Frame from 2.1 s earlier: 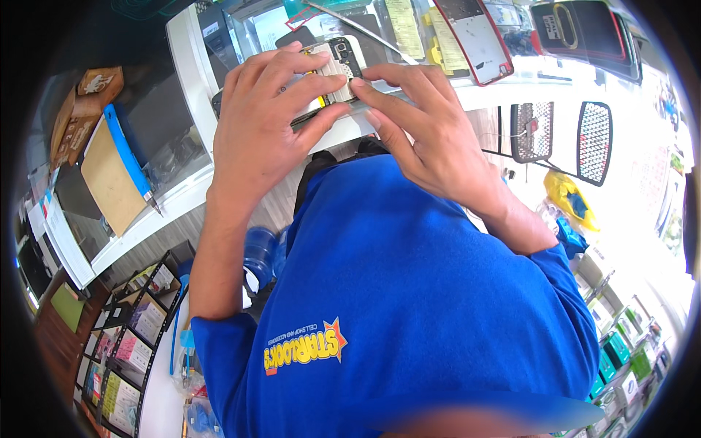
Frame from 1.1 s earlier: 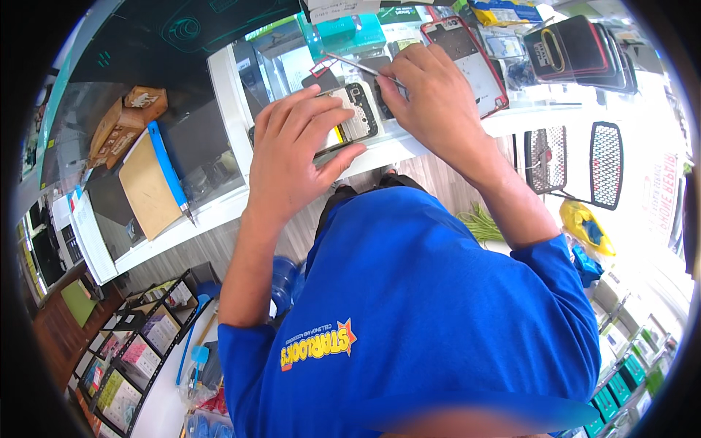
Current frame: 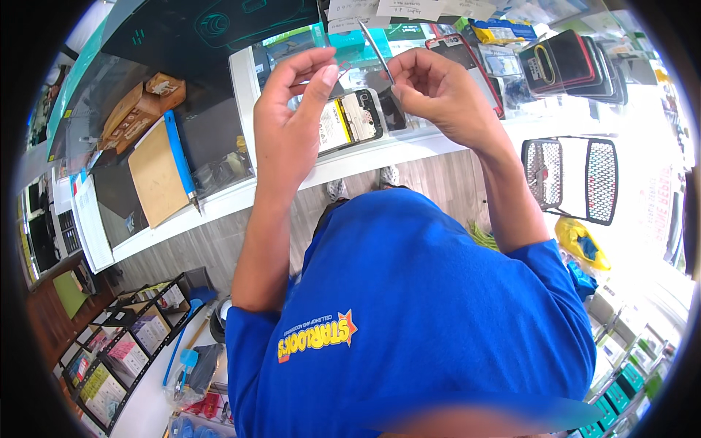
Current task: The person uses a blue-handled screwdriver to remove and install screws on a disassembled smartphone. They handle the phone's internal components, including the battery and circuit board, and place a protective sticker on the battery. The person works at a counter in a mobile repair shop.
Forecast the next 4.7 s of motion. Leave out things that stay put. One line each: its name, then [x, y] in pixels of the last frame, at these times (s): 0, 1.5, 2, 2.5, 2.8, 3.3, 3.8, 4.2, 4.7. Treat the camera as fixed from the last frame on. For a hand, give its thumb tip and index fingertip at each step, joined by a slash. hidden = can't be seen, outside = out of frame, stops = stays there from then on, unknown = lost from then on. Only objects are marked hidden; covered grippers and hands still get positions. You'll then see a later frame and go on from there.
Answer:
thin metal pry tool: [380, 57] [329, 85] [308, 113] [332, 119] [329, 112] [237, 91] [228, 98] [221, 104] [221, 104]
blue-handled screwdriver: [181, 161] [181, 161] [181, 161] [181, 161] [181, 161] [181, 161] [181, 161] [177, 167] [333, 192]
left hand: [333, 72]/[332, 59] [312, 106]/[313, 94] [301, 134]/[290, 131] [306, 142]/[294, 133] [254, 166]/[259, 148] [196, 256]/[208, 245] [219, 259]/[204, 254] [171, 250]/[162, 230] [235, 147]/[262, 123]
right hand: [392, 94]/[386, 79] [332, 113]/[329, 111] [312, 143]/[314, 138] [329, 143]/[326, 138] [329, 138]/[325, 135] [246, 99]/[253, 89] [206, 149]/[190, 149] [188, 190]/[176, 188] [303, 170]/[273, 148]

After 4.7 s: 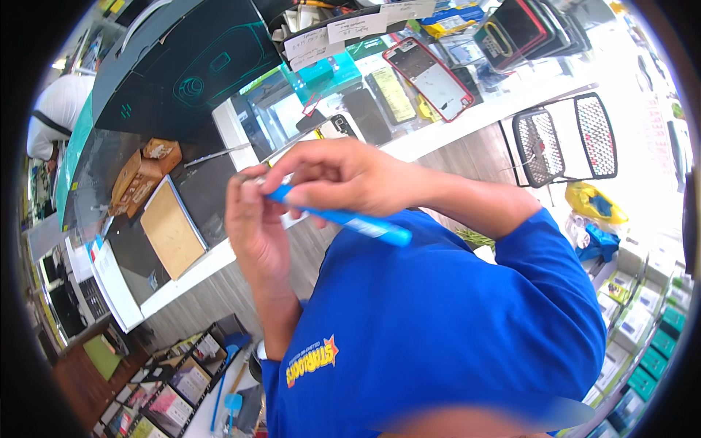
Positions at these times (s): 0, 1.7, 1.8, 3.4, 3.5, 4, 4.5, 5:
blue-handled screwdriver: [326, 215] [432, 78] [429, 75] [454, 84] [451, 82] [431, 87] [429, 94] [416, 90]
left hand: [235, 194]/[254, 167] [282, 128]/[282, 118] [280, 128]/[280, 118] [133, 217]/[130, 217] [122, 223]/[123, 223] [226, 185]/[240, 194] [334, 140]/[320, 130] [309, 141]/[314, 143]
right hand: [297, 202]/[267, 188] [423, 59]/[411, 76] [423, 57]/[410, 74] [452, 65]/[432, 73] [449, 64]/[429, 71] [427, 68]/[404, 83] [440, 72]/[402, 88] [435, 65]/[397, 83]

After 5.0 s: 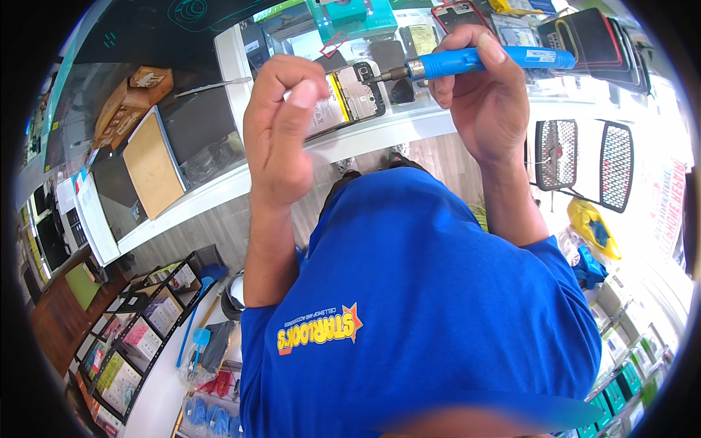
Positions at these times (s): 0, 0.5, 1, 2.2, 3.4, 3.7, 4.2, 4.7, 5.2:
blue-handled screwdriver: [471, 60] [466, 54] [482, 63] [488, 66] [483, 58] [439, 56] [430, 59] [418, 55] [419, 51]
left hand: [321, 86]/[327, 89] [317, 78]/[320, 66] [346, 90]/[356, 71] [361, 101]/[363, 87] [371, 99]/[368, 87] [359, 102]/[371, 91] [356, 102]/[370, 91] [350, 107]/[351, 81] [355, 107]/[355, 82]
right hand: [499, 40]/[446, 44] [478, 43]/[446, 37] [469, 55]/[447, 42] [424, 72]/[431, 59] [405, 79]/[421, 68] [391, 75]/[404, 68] [384, 79]/[396, 72] [372, 83]/[387, 71] [374, 77]/[392, 69]

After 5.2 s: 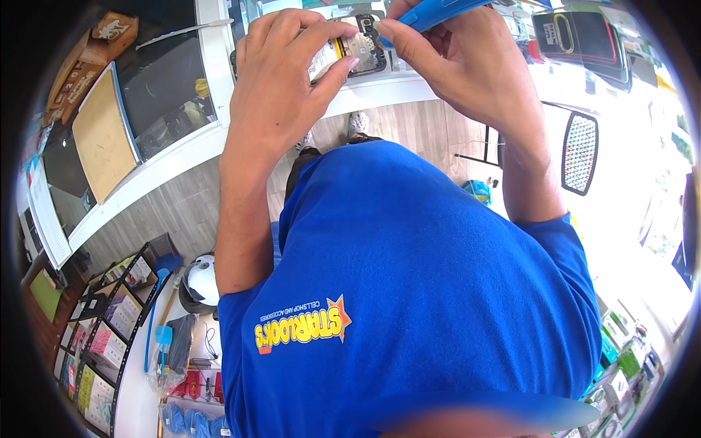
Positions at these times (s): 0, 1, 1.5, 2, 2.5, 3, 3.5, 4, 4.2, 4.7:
blue-handled screwdriver: [440, 8] [439, 10] [442, 10] [566, 31] [556, 41] [565, 43] [501, 12] [487, 1] [476, 1] [470, 7]
left hand: [346, 63]/[351, 35] [346, 60]/[349, 34] [345, 61]/[348, 34] [334, 64]/[340, 37] [330, 66]/[331, 41] [333, 65]/[333, 41] [339, 63]/[342, 39] [343, 62]/[344, 35] unknown
right hand: [388, 25]/[403, 23] [392, 28]/[407, 23] [384, 34]/[394, 26] [523, 15]/[519, 16] [513, 25]/[512, 27] [523, 24]/[517, 33] [440, 5]/[442, 11] outside/[427, 6] outside/[420, 5] outside/[414, 11]

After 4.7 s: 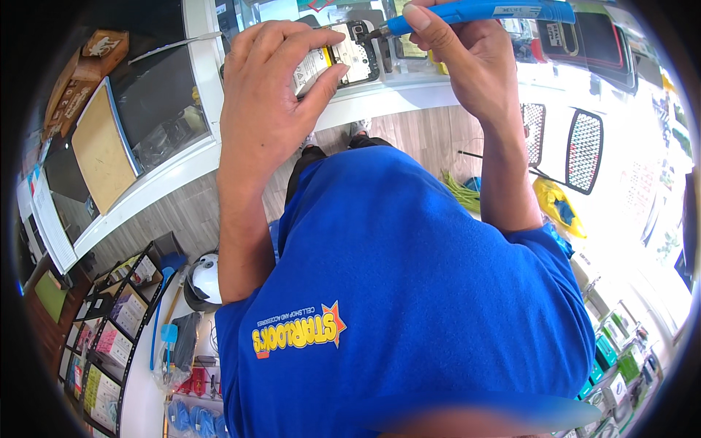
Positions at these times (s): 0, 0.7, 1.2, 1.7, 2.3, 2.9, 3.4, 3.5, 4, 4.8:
blue-handled screwdriver: [469, 10] [473, 10] [453, 9] [401, 5] [409, 1] outside [412, 1] [411, 1] outside [574, 32]
left hand: [338, 70]/[337, 42] [338, 70]/[337, 41] [337, 70]/[337, 42] [339, 69]/[339, 40] [340, 69]/[338, 40] [341, 69]/[339, 39] [341, 69]/[338, 39] [341, 70]/[338, 40] [337, 70]/[336, 42] [322, 73]/[322, 46]
right hand: [405, 4]/[409, 14] [406, 11]/[412, 15] [388, 18]/[399, 16] [369, 9]/[398, 22] [361, 4]/[373, 17] [365, 2]/[386, 17] [370, 12]/[389, 16] [371, 12]/[388, 16] [373, 17]/[392, 22] [523, 9]/[518, 16]

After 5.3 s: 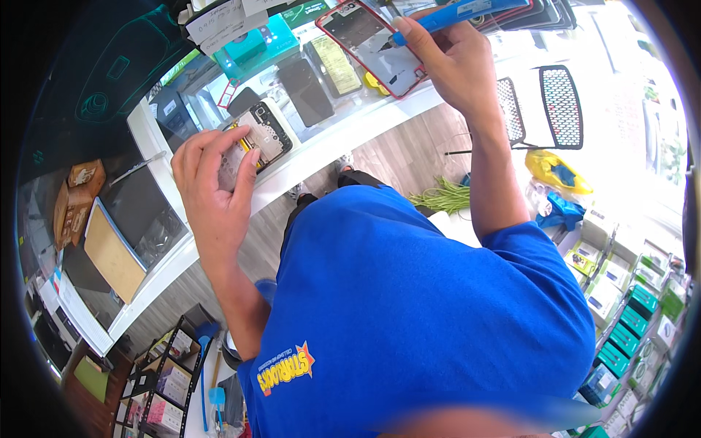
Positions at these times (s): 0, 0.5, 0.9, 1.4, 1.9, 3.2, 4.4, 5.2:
blue-handled screwdriver: [458, 12] [405, 18] [339, 39] [336, 51] [332, 51] [269, 75] [238, 96] [243, 97]
left hand: [254, 154]/[243, 135] [256, 153]/[246, 133] [260, 151]/[249, 130] [260, 150]/[249, 129] [259, 146]/[248, 133] [239, 129]/[233, 119] [148, 212]/[150, 193] [159, 203]/[162, 187]
right hand: [405, 22]/[414, 30] [348, 31]/[354, 44] [280, 82]/[295, 80] [278, 97]/[289, 90] [275, 93]/[283, 85] [241, 93]/[266, 81] [226, 90]/[255, 79] [227, 90]/[258, 81]

